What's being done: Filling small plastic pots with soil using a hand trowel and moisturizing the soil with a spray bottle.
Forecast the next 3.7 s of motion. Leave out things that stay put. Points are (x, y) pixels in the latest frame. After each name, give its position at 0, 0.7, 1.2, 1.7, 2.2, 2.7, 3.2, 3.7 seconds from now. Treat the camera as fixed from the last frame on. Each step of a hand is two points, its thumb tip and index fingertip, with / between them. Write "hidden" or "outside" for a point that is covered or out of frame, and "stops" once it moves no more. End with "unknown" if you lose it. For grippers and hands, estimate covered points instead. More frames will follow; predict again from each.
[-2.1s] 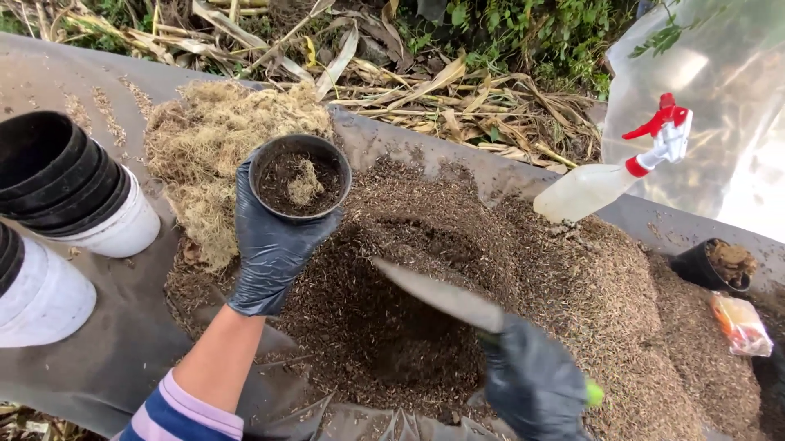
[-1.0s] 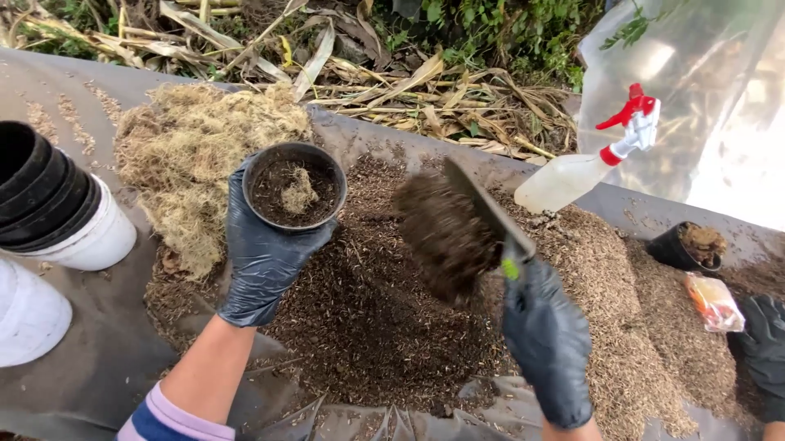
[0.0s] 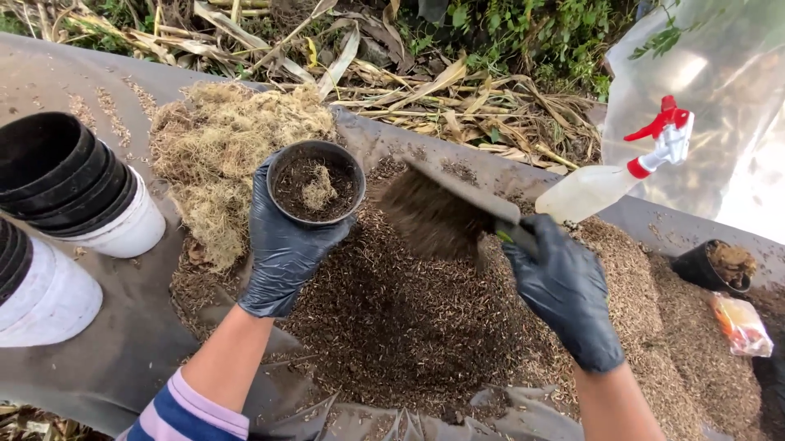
small black plastic pot: (315, 185) (301, 176) (298, 174) (296, 173) (299, 174) (296, 174) (292, 172) (289, 171)
hand trowel with green and grey handle: (493, 211) (522, 404) (483, 334) (509, 308) (551, 392) (557, 359) (497, 368) (452, 340)
left hand: (349, 214)/(297, 157) (336, 203)/(280, 153) (335, 195)/(277, 146) (333, 195)/(271, 144) (335, 197)/(276, 150) (329, 198)/(272, 150) (329, 195)/(271, 148) (326, 192)/(261, 144)
right hand: (502, 248)/(508, 232) (565, 389)/(527, 370) (505, 329)/(492, 306) (540, 314)/(526, 284) (604, 395)/(548, 368) (585, 348)/(556, 337) (526, 363)/(501, 340) (457, 351)/(448, 318)

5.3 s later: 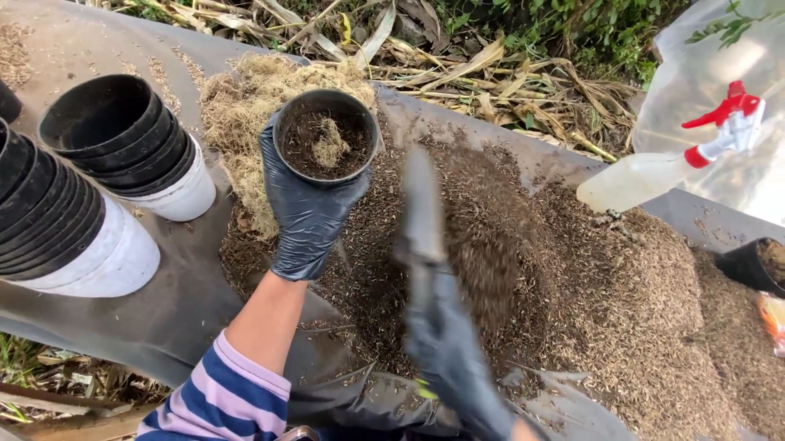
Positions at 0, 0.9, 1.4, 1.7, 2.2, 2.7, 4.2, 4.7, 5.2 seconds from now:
small black plastic pot: (326, 138) (361, 155) (361, 157) (370, 162) (376, 162) (381, 162) (352, 153) (354, 156) (358, 157)
hand trowel with green and grey handle: (424, 245) (539, 292) (492, 321) (578, 267) (606, 303) (577, 255) (445, 153) (493, 133) (508, 171)
left hand: (367, 165)/(299, 108) (392, 180)/(336, 122) (393, 181)/(342, 129) (401, 187)/(353, 132) (407, 187)/(361, 134) (409, 188)/(368, 131) (384, 181)/(324, 123) (379, 186)/(336, 127) (383, 196)/(338, 132)
right hand: (452, 295)/(416, 279) (542, 342)/(550, 305) (542, 323)/(521, 300) (589, 297)/(597, 282) (610, 340)/(606, 335) (587, 315)/(567, 289) (460, 172)/(453, 159) (505, 147)/(508, 140) (523, 192)/(515, 183)

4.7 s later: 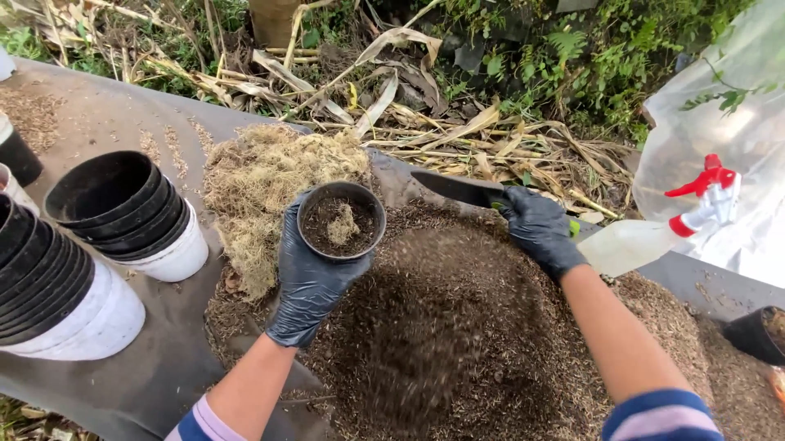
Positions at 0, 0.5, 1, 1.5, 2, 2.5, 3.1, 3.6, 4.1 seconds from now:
small black plastic pot: (341, 223) (346, 223) (343, 221) (351, 226) (357, 232) stops
hand trowel with green and grey handle: (485, 196) (498, 234) (558, 301) (485, 324) (585, 301) (568, 307) (533, 245) (539, 256) (540, 328)
left hand: (365, 251)/(324, 197) (369, 260)/(326, 200) (376, 243)/(328, 193) (382, 247)/(335, 198) (389, 255)/(345, 201) (361, 237)/(352, 200) (341, 212)/(367, 202) (376, 265)/(347, 200) (388, 252)/(345, 202)
right hand: (496, 209)/(499, 202) (513, 256)/(506, 246) (568, 343)/(580, 336) (499, 356)/(518, 334) (598, 339)/(597, 344) (568, 342)/(570, 349) (543, 261)/(549, 263) (555, 289)/(557, 280) (565, 344)/(566, 322)

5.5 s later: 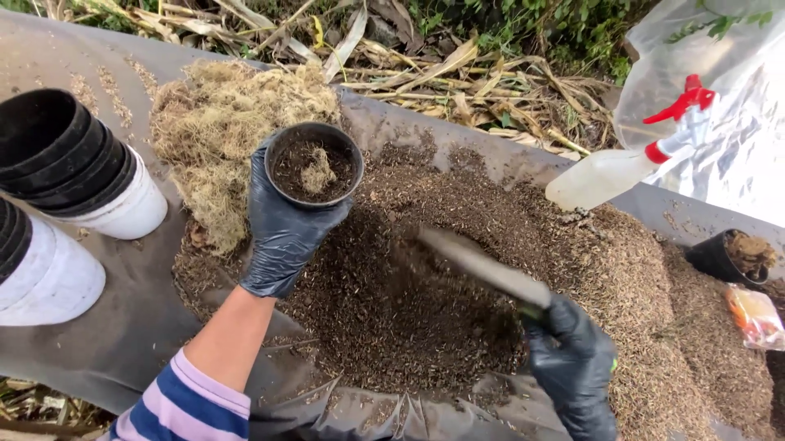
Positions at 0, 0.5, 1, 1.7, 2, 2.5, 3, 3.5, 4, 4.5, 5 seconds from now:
small black plastic pot: (314, 167) (312, 163) (312, 164) (337, 176) (336, 178) (347, 184) (369, 201) (388, 217) (391, 221) (388, 223) (394, 226)
hand trowel with green and grey handle: (518, 288) (445, 306) (507, 293) (591, 279) (558, 269) (594, 248) (516, 242) (534, 247) (513, 188) (510, 155) (519, 153)
left hand: (348, 190)/(294, 137) (348, 189)/(293, 134) (348, 186)/(293, 133) (367, 199)/(320, 144) (369, 202)/(320, 145) (374, 213)/(326, 150) (383, 240)/(344, 167) (403, 254)/(375, 181) (414, 252)/(383, 181) (408, 260)/(382, 185) (409, 259)/(384, 188)
right hand: (541, 320)/(538, 303) (463, 337)/(464, 319) (513, 326)/(529, 315) (594, 301)/(594, 325) (572, 289)/(558, 319) (639, 249)/(624, 261) (522, 251)/(524, 251) (545, 264)/(541, 245) (556, 178)/(538, 171) (545, 155)/(552, 131) (598, 135)/(574, 112)

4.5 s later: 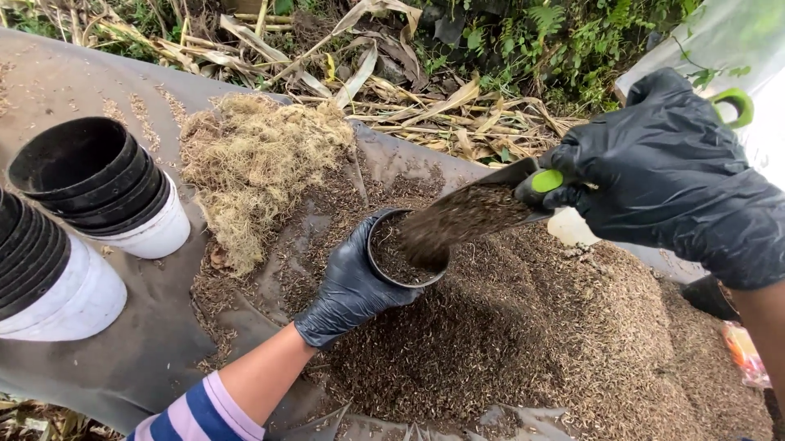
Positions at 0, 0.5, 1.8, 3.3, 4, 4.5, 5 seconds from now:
small black plastic pot: (406, 250) (409, 253) (409, 252) (400, 244) (418, 265) (420, 271) (405, 249)
hand trowel with green and grey handle: (521, 191) (530, 191) (556, 238) (521, 290) stops
white spray bottle with red trigger: (577, 225) (577, 225) (577, 225) (626, 208) (662, 227) (551, 351) (545, 357)
left hand: (424, 286)/(402, 214) (424, 285)/(401, 216) (420, 288)/(401, 222) (422, 278)/(389, 214) (432, 297)/(406, 226) (436, 302)/(411, 229) (413, 294)/(386, 206)
right hand: (553, 192)/(559, 171) (601, 178)/(580, 157) (569, 251)/(576, 236) (642, 193)/(688, 200) (669, 187)/(692, 159) (570, 274)/(528, 259) (502, 278)/(502, 313)

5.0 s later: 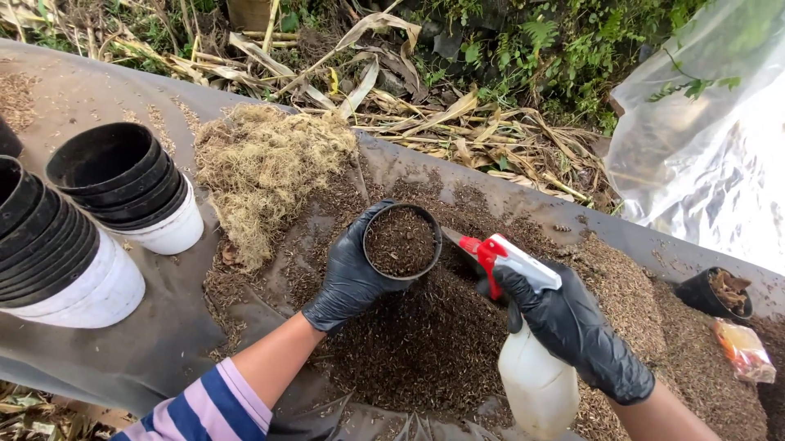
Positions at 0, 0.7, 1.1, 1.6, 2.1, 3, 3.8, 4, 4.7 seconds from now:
white spray bottle with red trigger: (531, 337) (505, 321) (489, 324) (479, 339) (491, 359) (518, 360) (516, 356) (521, 347) (505, 358)
left hand: (410, 284)/(384, 203) (413, 286)/(389, 204) (414, 287)/(388, 203) (423, 274)/(393, 208) stops
right hand: (492, 266)/(492, 300) (458, 246)/(463, 265) (446, 250)/(452, 254) (426, 280)/(423, 254) (437, 306)/(435, 274) (473, 308)/(478, 274) (474, 305)/(478, 277) (481, 293)/(480, 269) (455, 310)/(452, 293)

